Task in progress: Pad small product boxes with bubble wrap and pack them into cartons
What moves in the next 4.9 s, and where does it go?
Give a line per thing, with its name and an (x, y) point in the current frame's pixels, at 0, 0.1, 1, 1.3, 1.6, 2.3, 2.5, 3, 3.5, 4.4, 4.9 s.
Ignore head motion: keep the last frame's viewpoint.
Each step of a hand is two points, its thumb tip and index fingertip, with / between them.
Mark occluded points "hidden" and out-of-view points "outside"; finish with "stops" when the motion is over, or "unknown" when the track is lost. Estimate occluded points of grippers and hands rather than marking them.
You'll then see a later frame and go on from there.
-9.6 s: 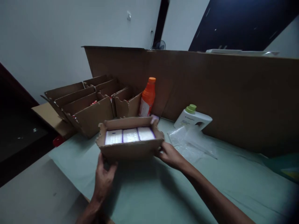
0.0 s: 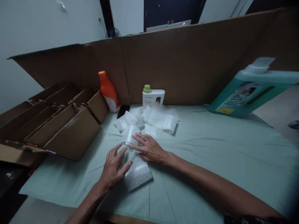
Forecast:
cardboard carton of white and purple packs: (68, 133) (68, 133) (68, 133) (68, 133) (68, 133) (68, 133) (103, 146) (138, 135) (147, 133) stops
folded bubble wrap bundle: (138, 174) (138, 174) (138, 174) (138, 174) (138, 174) (138, 174) (138, 174) (138, 174) (135, 178) (110, 128) (110, 128)
long clear bubble wrap strip: hidden hidden hidden hidden hidden hidden hidden hidden (178, 114) (209, 125) (209, 127)
pile of bubble wrap pieces: (147, 121) (148, 121) (148, 116) (139, 108) stops
left hand: (128, 161)/(128, 147) (127, 152)/(126, 139) (135, 126)/(133, 120) (110, 154)/(106, 144) (68, 160)/(45, 154) (62, 176)/(42, 164) (88, 165)/(82, 151) (126, 151)/(120, 141) (128, 163)/(122, 151) (112, 134)/(100, 127) (123, 153)/(115, 143)
right hand: (139, 151)/(131, 143) (136, 150)/(129, 142) (157, 129)/(153, 127) (150, 154)/(146, 149) (137, 151)/(135, 151) (138, 163)/(135, 147) (131, 170)/(130, 146) (164, 157)/(161, 140) (183, 116)/(182, 117) (218, 125)/(221, 122) (171, 106)/(173, 104)

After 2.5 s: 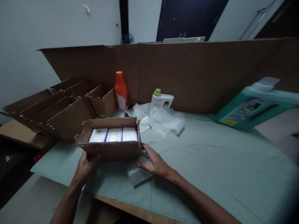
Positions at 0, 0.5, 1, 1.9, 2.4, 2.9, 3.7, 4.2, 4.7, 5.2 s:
cardboard carton of white and purple packs: (111, 140) (147, 134) (157, 132) stops
folded bubble wrap bundle: (139, 172) (139, 172) (140, 173) (120, 124) stops
rectangular bubble wrap sheet: hidden hidden hidden hidden (175, 115) (229, 108) (155, 167) (147, 181) stops
small folded bubble wrap piece: hidden hidden (192, 138) (192, 138) (192, 138) (192, 138) (192, 138) (188, 135) (177, 101) hidden
long clear bubble wrap strip: hidden hidden (185, 120) (214, 134) (214, 136) (214, 136) (214, 136) (214, 136) (214, 136) (204, 131)
left hand: (100, 153)/(94, 141) (135, 146)/(129, 137) (136, 158)/(129, 146) (122, 130)/(110, 122) (130, 149)/(123, 139) (136, 156)/(131, 143) (130, 164)/(129, 158) (126, 155)/(124, 150) (124, 156)/(124, 153) (123, 156)/(124, 154)
right hand: (138, 164)/(138, 142) (170, 157)/(168, 141) (190, 122)/(189, 123) (223, 134)/(226, 132) (178, 112)/(181, 111) (244, 114)/(246, 116) (191, 175)/(193, 175) (187, 138)/(186, 135) (175, 100)/(177, 105) (198, 130)/(203, 130)

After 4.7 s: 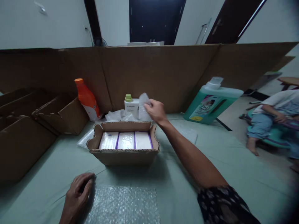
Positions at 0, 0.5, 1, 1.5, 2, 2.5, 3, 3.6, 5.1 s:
cardboard carton of white and purple packs: (124, 144) (124, 144) (124, 144) (124, 144) (118, 136) (121, 138) stops
rectangular bubble wrap sheet: (122, 205) (122, 205) (122, 205) (122, 205) (122, 205) (122, 205) (122, 205) (122, 205) (117, 124)
long clear bubble wrap strip: (186, 133) (176, 130) (140, 105) hidden hidden hidden hidden hidden hidden
left hand: (92, 181)/(93, 176) (91, 181)/(93, 177) (91, 180)/(93, 176) (97, 168)/(92, 154) (106, 156)/(102, 141) (114, 213)/(115, 186) outside/(97, 200) (74, 222)/(78, 203) (90, 129)/(91, 135)
right hand: (141, 105)/(144, 110) (169, 132)/(173, 131) (148, 108)/(149, 110) (156, 160)/(155, 148) (137, 151)/(139, 142) (119, 207)/(111, 190) (155, 201)/(150, 184) (156, 205)/(154, 190) (143, 120)/(137, 121)

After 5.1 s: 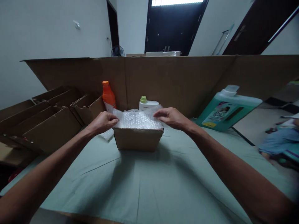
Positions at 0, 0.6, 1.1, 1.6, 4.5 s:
rectangular bubble wrap sheet: (136, 119) (137, 126) (138, 125) (138, 124) hidden
left hand: (117, 120)/(116, 125) (119, 128)/(120, 131) (127, 122)/(128, 125) (123, 117)/(124, 114) (141, 184)/(140, 167)
right hand: (159, 118)/(153, 118) (153, 126)/(153, 128) (158, 124)/(157, 127) (162, 118)/(159, 120) (246, 167)/(278, 167)

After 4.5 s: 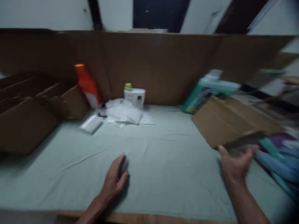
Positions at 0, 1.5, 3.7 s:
cardboard carton of red snack packets: (64, 101) (64, 101) (123, 148)
folded bubble wrap bundle: (92, 124) (89, 119) (98, 119)
pile of bubble wrap pieces: (125, 113) (118, 110) (113, 105)
left hand: (125, 172)/(124, 156) (94, 131)/(90, 120) unknown
right hand: (218, 145)/(242, 142) (120, 128)/(119, 121) (145, 168)/(144, 163)

